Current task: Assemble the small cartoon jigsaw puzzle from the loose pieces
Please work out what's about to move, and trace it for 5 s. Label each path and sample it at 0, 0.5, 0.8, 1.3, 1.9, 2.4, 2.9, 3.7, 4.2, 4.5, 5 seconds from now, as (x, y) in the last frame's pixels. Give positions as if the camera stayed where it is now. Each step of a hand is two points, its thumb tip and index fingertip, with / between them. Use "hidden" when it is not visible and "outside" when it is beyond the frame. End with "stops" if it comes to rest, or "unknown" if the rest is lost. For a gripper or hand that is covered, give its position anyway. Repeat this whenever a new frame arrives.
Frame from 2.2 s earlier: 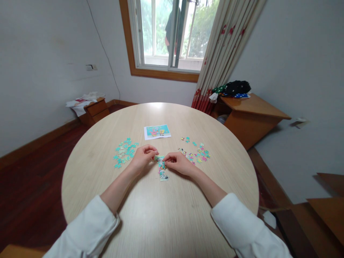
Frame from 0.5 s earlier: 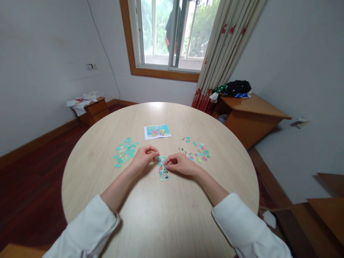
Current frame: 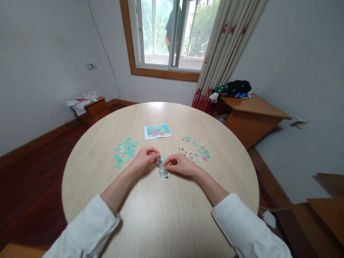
left hand: (162, 156)/(159, 155) (162, 155)/(159, 156) (162, 155)/(159, 156) (162, 155)/(159, 156) (162, 156)/(159, 156) (165, 161)/(161, 161) (165, 163)/(161, 162) (163, 179)/(157, 176) stops

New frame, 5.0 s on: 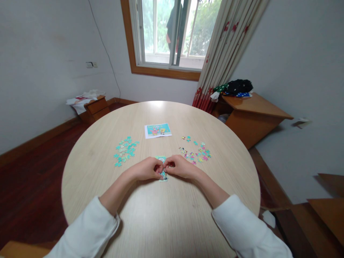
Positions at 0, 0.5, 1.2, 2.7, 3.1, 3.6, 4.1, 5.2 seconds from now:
left hand: (162, 178)/(157, 176) (163, 178)/(158, 176) (162, 158)/(157, 162) (158, 152)/(154, 157) (157, 152)/(154, 156) (155, 149)/(151, 154) stops
right hand: (166, 170)/(162, 172) (165, 171)/(163, 171) (165, 161)/(167, 163) (188, 146)/(185, 145) (195, 144)/(191, 143) (204, 143)/(199, 142) (211, 145)/(204, 143) unknown

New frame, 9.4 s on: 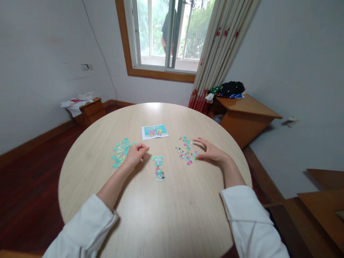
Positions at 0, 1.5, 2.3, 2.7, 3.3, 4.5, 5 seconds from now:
right hand: (195, 156)/(192, 142) (177, 156)/(176, 148) (177, 154)/(177, 154) (177, 154)/(177, 153) (176, 153)/(178, 153) (176, 154)/(175, 153) (177, 154)/(173, 154)

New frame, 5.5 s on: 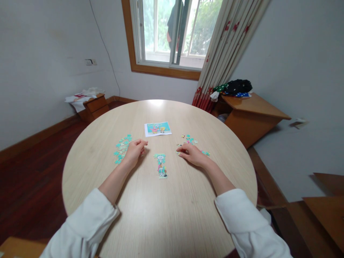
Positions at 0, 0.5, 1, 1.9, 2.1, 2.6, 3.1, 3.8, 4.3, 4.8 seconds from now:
right hand: (180, 154)/(177, 153) (180, 155)/(179, 152) (179, 155)/(176, 153) (187, 139)/(186, 138) (193, 137)/(191, 136) (188, 144)/(185, 144) (197, 138)/(197, 137) (188, 138)/(186, 137) (183, 138)/(183, 137) (182, 138)/(183, 136)

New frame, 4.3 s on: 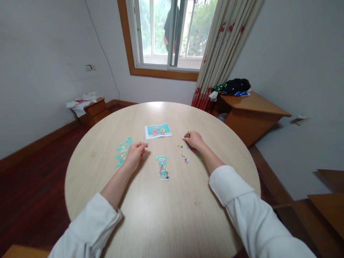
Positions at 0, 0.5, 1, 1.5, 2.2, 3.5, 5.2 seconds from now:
yellow and black puzzle piece: (183, 138) (183, 137) (181, 135) (177, 149) (177, 152) stops
right hand: (183, 139)/(184, 138) (183, 139)/(183, 137) (181, 136)/(178, 134) (177, 146)/(177, 146) (177, 151)/(177, 150) (190, 144)/(191, 144) (205, 150)/(205, 149)

